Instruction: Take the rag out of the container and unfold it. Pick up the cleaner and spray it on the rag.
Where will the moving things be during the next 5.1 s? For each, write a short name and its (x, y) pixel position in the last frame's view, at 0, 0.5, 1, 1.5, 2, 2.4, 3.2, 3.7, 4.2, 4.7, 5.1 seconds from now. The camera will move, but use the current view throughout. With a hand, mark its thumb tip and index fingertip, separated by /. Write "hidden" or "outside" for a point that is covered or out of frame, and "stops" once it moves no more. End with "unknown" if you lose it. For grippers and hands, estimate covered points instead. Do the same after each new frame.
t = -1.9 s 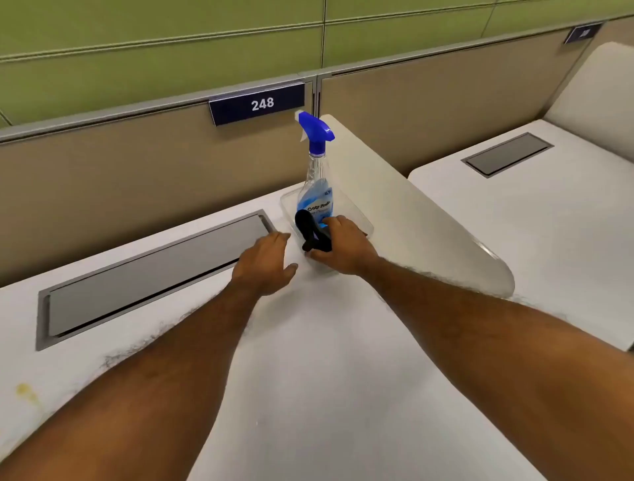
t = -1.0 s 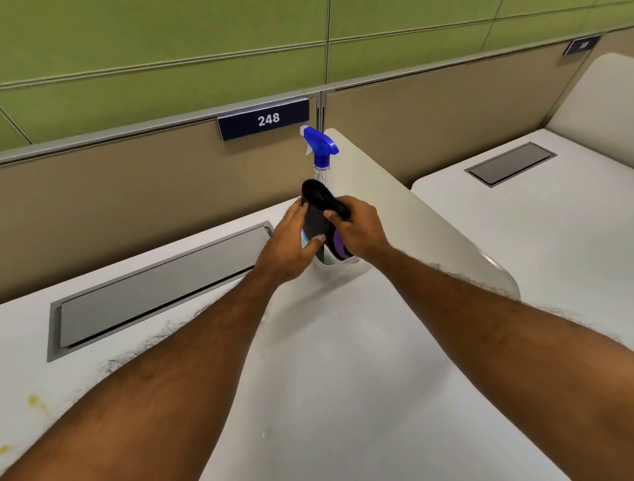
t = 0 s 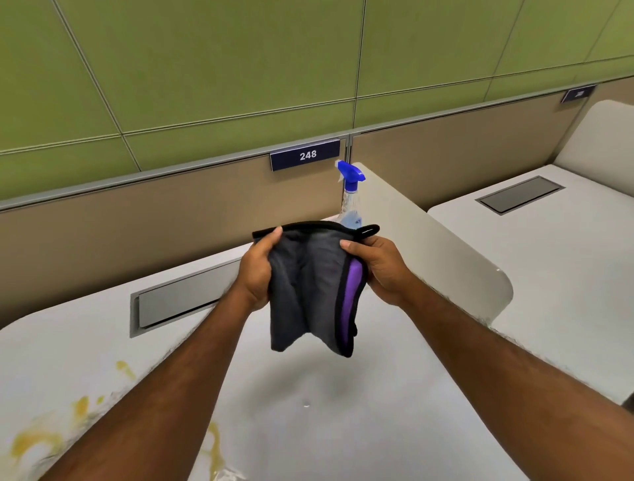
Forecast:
dark gray and purple rag: (313, 284) (308, 293) (290, 278) (279, 271) (269, 283) (267, 279) (275, 289) (279, 286) (288, 292) (296, 305) (292, 317)
blue spray cleaner bottle: (350, 207) (350, 207) (350, 207) (349, 210) (355, 191) (361, 251) (378, 369) (386, 364) (389, 318) (389, 280) (392, 279)
left hand: (283, 231)/(297, 234) (278, 249)/(279, 218) (278, 249)/(281, 215) (267, 233)/(271, 200) (256, 243)/(258, 209) (247, 234)/(249, 197) (243, 242)/(240, 206) (251, 239)/(248, 203) (269, 246)/(269, 207) (287, 260)/(291, 221) (282, 270)/(284, 233)
right hand: (341, 244)/(335, 241) (340, 260)/(336, 264) (338, 263)/(343, 264) (337, 204)/(355, 187) (345, 169)/(357, 165) (342, 226)/(340, 207) (341, 333)/(346, 315) (359, 331)/(360, 309) (367, 281)/(374, 268) (375, 247)/(386, 240) (368, 315)/(387, 304)

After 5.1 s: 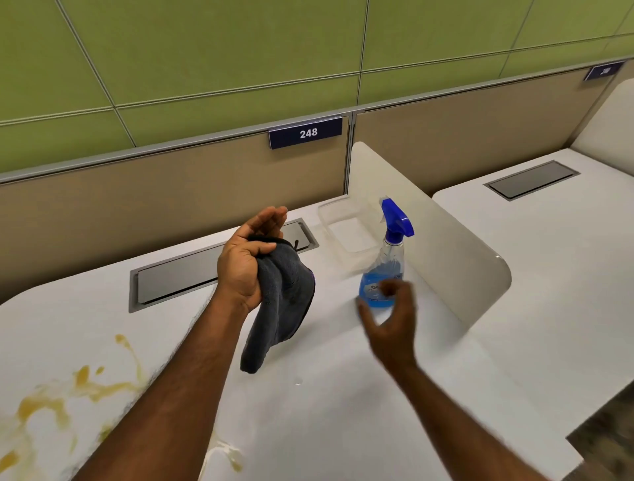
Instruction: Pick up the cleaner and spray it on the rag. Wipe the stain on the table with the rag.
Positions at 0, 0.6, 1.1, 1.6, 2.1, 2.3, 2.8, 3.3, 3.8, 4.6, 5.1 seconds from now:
dark gray and purple rag: (281, 298) (232, 346) (127, 412) (138, 474) (175, 433) (178, 430) (186, 444) (184, 477) outside (202, 471) outside
left hand: (273, 251)/(275, 212) (188, 296)/(192, 263) (69, 400)/(72, 366) (49, 476)/(38, 457) (105, 437)/(104, 421) (110, 445)/(108, 410) outside/(67, 476) outside outside outside outside
right hand: (359, 298)/(380, 288) (264, 362)/(264, 354) (190, 370)/(178, 366) (195, 379)/(178, 381) (206, 367)/(197, 359) (202, 377)/(203, 350) outside/(165, 437) outside/(150, 444) outside/(168, 447) outside/(177, 432) outside/(150, 472)

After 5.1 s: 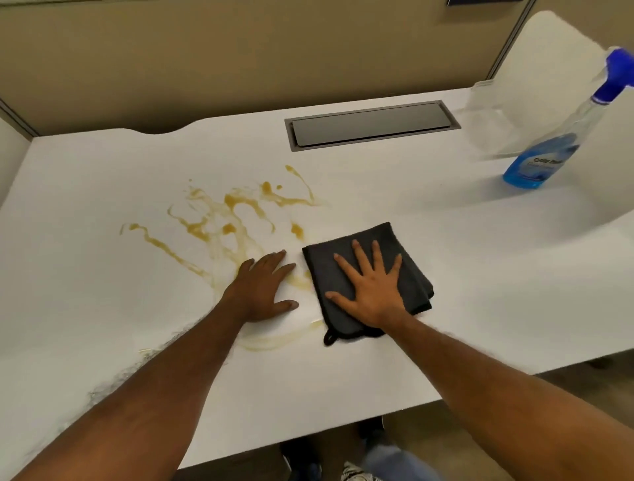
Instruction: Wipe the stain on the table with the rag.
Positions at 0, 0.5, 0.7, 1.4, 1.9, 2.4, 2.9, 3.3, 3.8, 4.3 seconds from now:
dark gray and purple rag: (365, 281) (353, 307) (358, 303) (317, 324) (318, 304) (279, 301) (269, 305) (242, 310) (182, 330) (191, 323)
left hand: (296, 300)/(292, 259) (258, 295)/(250, 263) (202, 304)/(190, 279) (156, 321)/(150, 295) (144, 332)/(139, 306) (139, 339)/(127, 311) (138, 338)/(127, 312) (130, 337)/(122, 313) (117, 340)/(112, 311) (117, 342)/(112, 315)
right hand: (330, 292)/(339, 255) (315, 319)/(328, 276) (322, 311)/(335, 272) (287, 347)/(291, 297) (279, 315)/(297, 272) (234, 328)/(246, 279) (239, 330)/(238, 286) (196, 328)/(218, 282) (131, 359)/(157, 304) (141, 347)/(168, 294)

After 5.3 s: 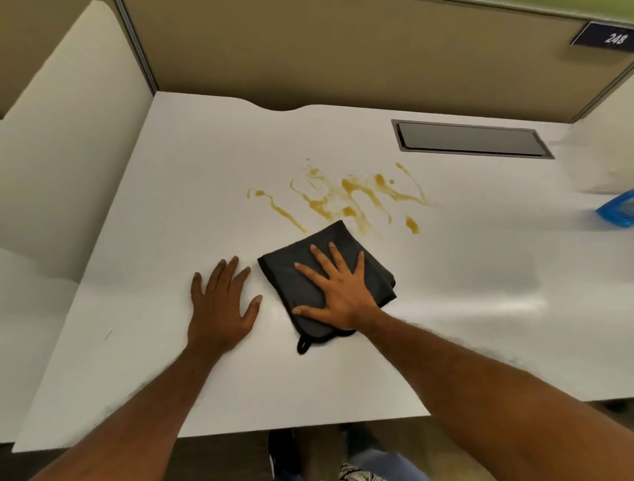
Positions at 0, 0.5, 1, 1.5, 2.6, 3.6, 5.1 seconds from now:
dark gray and purple rag: (326, 283) (373, 254) (374, 260) (411, 253) (433, 235) (424, 208) (359, 203)
left hand: (255, 297)/(245, 271) (257, 297)/(245, 272) (289, 287)/(267, 260) (325, 280)/(298, 257) (333, 269)/(311, 249) (333, 262)/(310, 250) (277, 249)/(260, 231)
right hand: (296, 305)/(300, 259) (331, 255)/(354, 227) (348, 277)/(354, 238) (371, 258)/(390, 228) (398, 228)/(417, 210) (395, 208)/(409, 190) (337, 210)/(344, 186)

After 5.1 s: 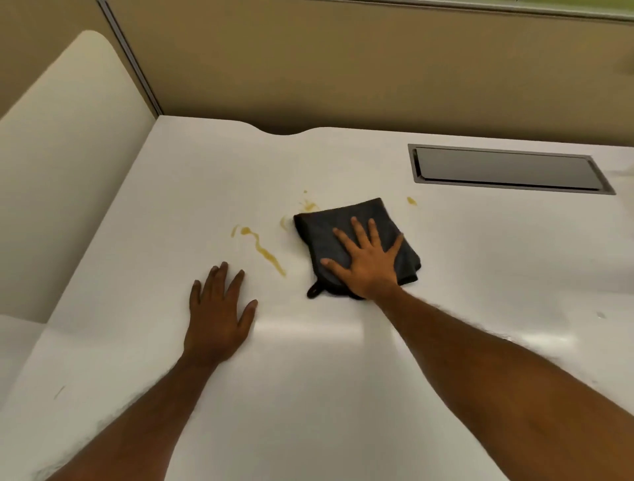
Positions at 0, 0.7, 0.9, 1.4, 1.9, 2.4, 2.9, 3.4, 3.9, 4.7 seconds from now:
dark gray and purple rag: (355, 249) (317, 248) (310, 250) (305, 242) (333, 214) (297, 210) (308, 218) (310, 251) (330, 290) (275, 359)
left hand: (252, 302)/(239, 276) (248, 300)/(229, 271) (238, 287)/(220, 259) (234, 286)/(214, 257) (234, 287)/(213, 257) (232, 286)/(212, 258) (231, 285)/(211, 257) (226, 282)/(213, 261) (219, 295)/(209, 274) (190, 319)/(184, 299)
right hand: (326, 258)/(340, 227) (287, 266)/(299, 228) (265, 271)/(286, 232) (275, 261)/(289, 223) (289, 219)/(321, 193) (265, 224)/(282, 192) (263, 227)/(291, 198) (269, 268)/(290, 231) (280, 306)/(309, 267) (237, 393)/(256, 334)

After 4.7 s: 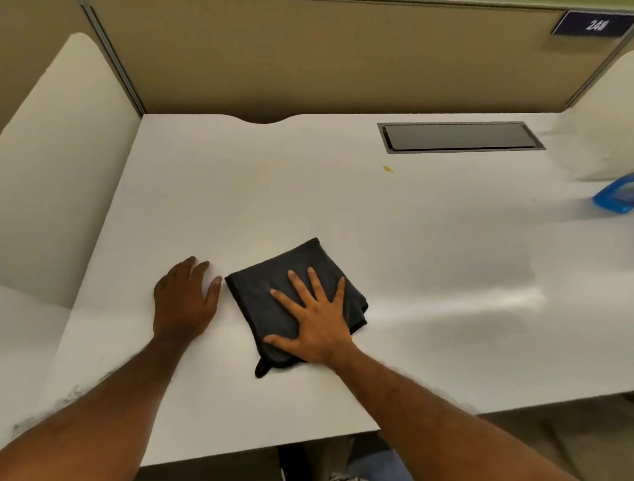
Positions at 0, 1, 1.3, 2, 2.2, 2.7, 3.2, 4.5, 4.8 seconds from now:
dark gray and purple rag: (296, 303) (415, 272) (436, 270) (443, 220) (427, 206) (388, 180) (378, 192) (513, 244) (520, 225)
left hand: (215, 280)/(204, 268) (308, 275)/(296, 252) (324, 252)/(310, 230) (335, 210)/(318, 192) (333, 205)/(314, 187) (329, 203)/(310, 189) (326, 201)/(310, 191) (419, 233)/(400, 212) (434, 221)/(416, 203)
right hand: (269, 334)/(276, 286) (372, 275)/(397, 248) (403, 280)/(420, 248) (416, 227)/(429, 203) (394, 212)/(408, 190) (368, 198)/(369, 171) (360, 211)/(359, 182) (483, 254)/(495, 226) (490, 233)/(504, 208)

